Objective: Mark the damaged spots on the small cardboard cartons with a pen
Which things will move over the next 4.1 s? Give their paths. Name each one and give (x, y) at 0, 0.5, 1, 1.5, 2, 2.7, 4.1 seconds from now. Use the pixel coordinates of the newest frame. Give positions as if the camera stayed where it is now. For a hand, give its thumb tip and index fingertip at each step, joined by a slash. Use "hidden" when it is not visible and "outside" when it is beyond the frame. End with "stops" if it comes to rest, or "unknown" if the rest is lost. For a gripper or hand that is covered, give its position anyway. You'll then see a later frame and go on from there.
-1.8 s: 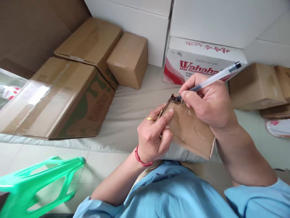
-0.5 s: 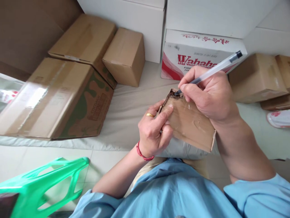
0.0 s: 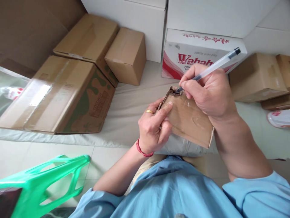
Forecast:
translucent pen with black ends: (209, 70) (212, 70) (216, 69) (215, 68) (214, 73) (212, 77) (223, 77)
right hand: (178, 82)/(187, 88) (178, 83)/(188, 89) (184, 83)/(188, 92) (187, 81)/(191, 91) (183, 80)/(185, 89) (184, 83)/(184, 91) (189, 81)/(191, 92)

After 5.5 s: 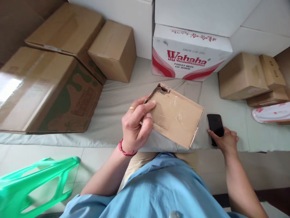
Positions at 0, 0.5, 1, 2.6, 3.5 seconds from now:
small cardboard carton with torn corner: (176, 115) (176, 116) (162, 114) (172, 110) (124, 136)
black smartphone: (216, 129) (218, 129) (191, 109) (218, 114) (215, 131)
left hand: (146, 112)/(158, 106) (147, 113)/(159, 106) (147, 113)/(158, 107) (153, 97)/(154, 89) (87, 133)/(109, 130)
right hand: (208, 130)/(219, 129) (210, 131)/(221, 128) (176, 141)/(202, 107) (207, 120)/(225, 111) (181, 124)/(178, 118)

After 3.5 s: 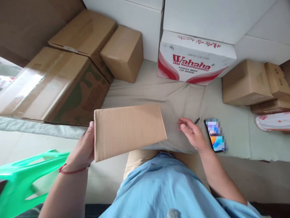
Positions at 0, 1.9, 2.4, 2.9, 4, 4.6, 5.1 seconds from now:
small cardboard carton with torn corner: (129, 130) hidden (269, 74) stops
small cardboard carton with round hole: (123, 53) (123, 53) (123, 53) (129, 51) (143, 102) (178, 122) (176, 120)
left hand: (95, 126)/(114, 125) (151, 127)/(151, 121) unknown

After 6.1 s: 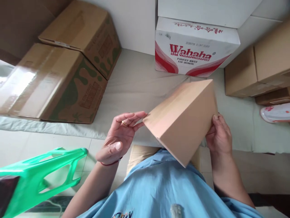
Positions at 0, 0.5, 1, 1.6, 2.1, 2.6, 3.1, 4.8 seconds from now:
small cardboard carton with round hole: (184, 120) (172, 134) (167, 121) (175, 120) (170, 123) (178, 115) (166, 114) (182, 124)
left hand: (123, 148)/(134, 117) (139, 131)/(140, 113) unknown
right hand: (213, 116)/(208, 115) (201, 119)/(200, 127) (207, 128)/(207, 126) (213, 121)/(206, 113) (204, 130)/(199, 119) (202, 121)/(198, 122) (200, 126)/(199, 115) (238, 105)/(227, 114)

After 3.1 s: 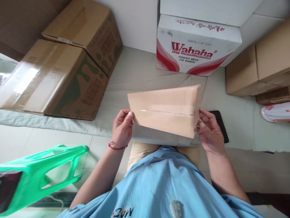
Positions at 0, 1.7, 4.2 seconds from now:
small cardboard carton with round hole: (167, 111) (183, 119) hidden
left hand: (133, 113)/(133, 114) (170, 163)/(168, 128) unknown
right hand: (200, 123)/(200, 112) (238, 100)/(227, 110) (161, 95)/(163, 103)

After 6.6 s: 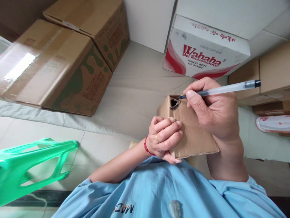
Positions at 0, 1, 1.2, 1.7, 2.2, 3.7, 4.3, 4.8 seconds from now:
translucent pen with black ends: (219, 90) (221, 89) (222, 90) (224, 94) (214, 77) (210, 79) hidden hidden
right hand: (187, 91)/(187, 100) (189, 90)/(188, 101) (190, 91)/(189, 102) (188, 93)/(184, 96) (183, 93)/(183, 102) (179, 94)/(181, 101) unknown

